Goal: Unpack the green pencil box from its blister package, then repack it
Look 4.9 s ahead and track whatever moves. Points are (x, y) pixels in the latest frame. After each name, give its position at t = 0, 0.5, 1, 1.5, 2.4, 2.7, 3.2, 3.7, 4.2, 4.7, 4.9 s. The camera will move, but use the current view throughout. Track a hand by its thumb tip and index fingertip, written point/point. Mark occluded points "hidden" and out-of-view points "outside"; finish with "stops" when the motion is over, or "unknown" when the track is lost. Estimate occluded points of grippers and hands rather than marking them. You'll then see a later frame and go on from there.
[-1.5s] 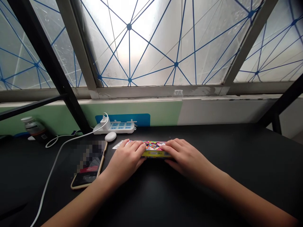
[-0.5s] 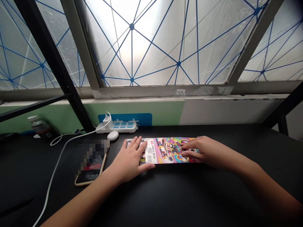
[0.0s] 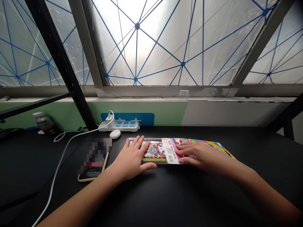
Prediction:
green pencil box with cartoon lids: (153, 151) (153, 150) (150, 146) (153, 145) (151, 144) (151, 145) (155, 142) (159, 182) (163, 177) (163, 177) (164, 175)
colorful printed backing card: (196, 151) (201, 152) (237, 153) (158, 184) (150, 164) stops
clear plastic blister tray: (154, 151) (153, 150) (152, 146) (156, 146) (150, 142) (150, 143) (152, 140) stops
left hand: (157, 166)/(150, 142) (150, 155)/(144, 141) (144, 149)/(141, 139) (145, 148)/(144, 138) (146, 147)/(144, 137) (146, 147)/(144, 137) (138, 145)/(142, 136) (138, 192)/(140, 179) (135, 191)/(132, 160) (138, 193)/(123, 156) (139, 189)/(129, 162)
right hand: (179, 161)/(173, 154) (176, 161)/(162, 146) (206, 147)/(183, 134) outside/(122, 181) (161, 145)/(161, 138) (161, 148)/(163, 138) (176, 146)/(174, 138) (187, 191)/(178, 179) (188, 190)/(179, 162) (191, 151)/(187, 155) (202, 173)/(190, 161)

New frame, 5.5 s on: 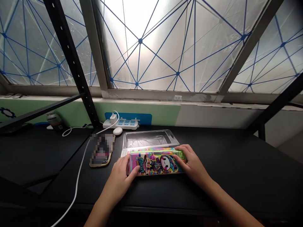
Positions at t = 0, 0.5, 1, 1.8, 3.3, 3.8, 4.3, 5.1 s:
green pencil box with cartoon lids: (156, 163) (155, 162) (154, 162) (154, 167) (150, 138) (151, 137) (150, 137) (148, 136)
colorful printed backing card: (149, 151) (149, 151) (149, 151) (149, 151) (149, 151) (156, 148) (159, 155) (176, 157)
left hand: (137, 166)/(135, 156) (139, 175)/(131, 149) (139, 172)/(127, 145) (137, 171)/(130, 151) (136, 144)/(133, 135) (153, 139)/(149, 130) stops
right hand: (175, 155)/(175, 151) (153, 158)/(154, 156) (152, 154)/(154, 154) (179, 194)/(175, 175) (167, 141)/(164, 131) (164, 153)/(160, 149) (159, 172)/(153, 156) (171, 148)/(176, 149)

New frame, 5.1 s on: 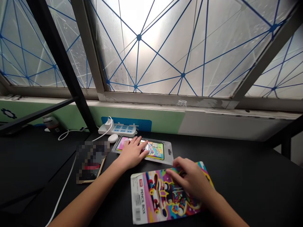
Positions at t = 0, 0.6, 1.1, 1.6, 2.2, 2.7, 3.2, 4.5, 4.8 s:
green pencil box with cartoon lids: (144, 148) (137, 158) (137, 158) (139, 159) (146, 163) (137, 162) hidden (157, 152) (155, 157)
colorful printed backing card: (171, 194) (185, 166) (188, 163) (187, 164) (189, 167) (170, 166) (142, 160) (146, 142) (148, 150)
clear plastic blister tray: (145, 149) (138, 160) (139, 161) (140, 162) (148, 167) (139, 166) hidden (159, 156) (156, 159)
left hand: (149, 151)/(148, 142) (142, 162)/(144, 150) (143, 163)/(144, 150) (146, 165)/(146, 151) (131, 142)/(135, 140) (120, 144)/(133, 137) (128, 148)/(128, 136) (132, 146)/(132, 151) (132, 153)/(133, 157)
right hand: (168, 169)/(175, 170) (178, 154)/(180, 156) (177, 153)/(181, 156) (178, 153)/(181, 157) (179, 157)/(182, 160) (164, 162)/(166, 151) (151, 155)/(154, 149) (178, 161)/(180, 159) (179, 164)/(179, 165)

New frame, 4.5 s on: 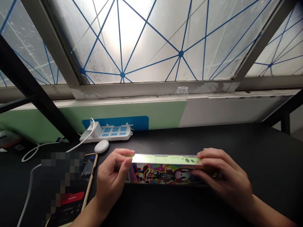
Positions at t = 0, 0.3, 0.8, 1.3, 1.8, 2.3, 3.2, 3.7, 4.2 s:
green pencil box with cartoon lids: (166, 160) (164, 169) (162, 170) (165, 171) (164, 167) hidden hidden (147, 164) (147, 160)
colorful printed backing card: (163, 175) (163, 177) (164, 186) (162, 150) (164, 157) (153, 161) (176, 159) (198, 159) (203, 156)
clear plastic blister tray: (166, 161) (169, 176) (162, 182) (167, 180) (159, 187) hidden hidden (139, 175) (138, 176)
left hand: (128, 159)/(128, 166) (129, 170)/(132, 177) (146, 181)/(146, 158) (144, 186)/(152, 158) (142, 174)/(146, 154) (143, 179)/(150, 168) (147, 185)/(145, 151) (150, 186)/(148, 153) (149, 176)/(142, 154)
right hand: (195, 167)/(200, 166) (198, 170)/(199, 173) (185, 189)/(174, 171) (187, 160)/(185, 141) (189, 168)/(185, 154) (181, 178)/(172, 162) (180, 190)/(169, 160) (185, 184)/(175, 156) (190, 167)/(177, 156)

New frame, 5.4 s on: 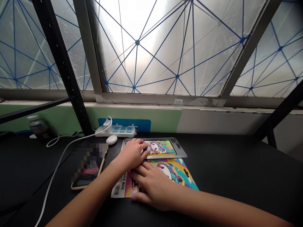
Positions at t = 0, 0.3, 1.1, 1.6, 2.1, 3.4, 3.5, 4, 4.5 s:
green pencil box with cartoon lids: (154, 148) (153, 147) (151, 148) (152, 147) (152, 147) (160, 182) (162, 186) (161, 185) (160, 181)
clear plastic blister tray: (156, 148) (155, 147) (149, 144) (154, 151) stops
left hand: (149, 150)/(149, 147) (147, 149)/(149, 145) (146, 149)/(148, 143) (145, 149)/(145, 139) (142, 148)/(140, 133) (134, 195)/(126, 160) (135, 197)/(124, 159) (134, 189)/(127, 168) (133, 186)/(133, 175)
right hand: (132, 203)/(130, 178) (138, 188)/(136, 179) (160, 149)/(160, 141) (160, 151)/(162, 143) (162, 152)/(164, 142) (186, 192)/(178, 173) (186, 173)/(181, 170) (196, 176)/(182, 169) (186, 179)/(180, 172)

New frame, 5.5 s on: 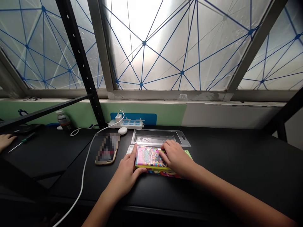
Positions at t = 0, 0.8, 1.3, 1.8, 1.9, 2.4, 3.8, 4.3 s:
green pencil box with cartoon lids: (160, 159) (162, 162) (163, 158) (164, 158) (164, 159) (160, 123) (154, 136) (151, 136)
colorful printed backing card: (159, 172) (159, 172) (159, 172) (159, 172) (159, 172) (159, 172) (169, 161) (167, 163)
clear plastic blister tray: (160, 138) (160, 138) (160, 138) (160, 138) (160, 138) (160, 138) (157, 135) (152, 134)
left hand: (142, 166)/(136, 144) (140, 160)/(140, 150) (134, 154)/(137, 146) (138, 160)/(133, 143) (140, 162)/(134, 144) (149, 129)/(142, 118) (156, 141)/(154, 132) (154, 143)/(151, 133)
right hand: (160, 151)/(162, 152) (187, 191)/(178, 164) (193, 165)/(186, 154) (190, 168)/(187, 150) (190, 169)/(186, 151) (180, 131)/(180, 120) (164, 165)/(161, 150) (163, 161)/(165, 151)

